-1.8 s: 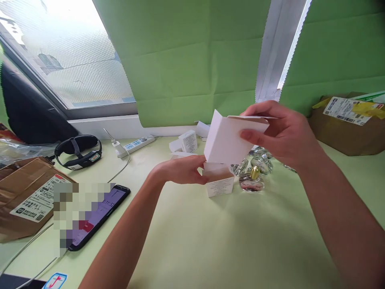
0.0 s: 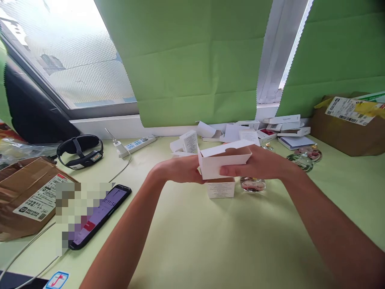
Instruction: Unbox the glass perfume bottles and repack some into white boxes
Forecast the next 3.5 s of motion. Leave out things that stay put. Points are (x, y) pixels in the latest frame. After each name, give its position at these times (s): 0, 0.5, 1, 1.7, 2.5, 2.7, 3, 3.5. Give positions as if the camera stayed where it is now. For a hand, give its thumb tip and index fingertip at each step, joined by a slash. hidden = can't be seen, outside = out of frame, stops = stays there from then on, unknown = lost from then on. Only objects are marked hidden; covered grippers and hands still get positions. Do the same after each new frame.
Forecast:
white folded cardboard insert: (223, 162) (225, 161) (223, 166) (220, 165) (220, 165) (220, 168) (219, 173) (223, 176)
white perfume box with printed text: (220, 187) (222, 190) (223, 191) stops
left hand: (207, 182)/(214, 177) (206, 181)/(206, 180) (207, 182)/(206, 185) (214, 181)/(216, 181) (214, 181)/(215, 180) (212, 182)/(210, 184) (211, 184)/(210, 183) (217, 182)/(214, 175)
right hand: (222, 174)/(207, 160) (225, 174)/(213, 163) (229, 179)/(227, 172) (222, 177)/(225, 173) (220, 179)/(232, 178) (225, 183)/(233, 180) (227, 178)/(225, 173) (223, 180)/(221, 176)

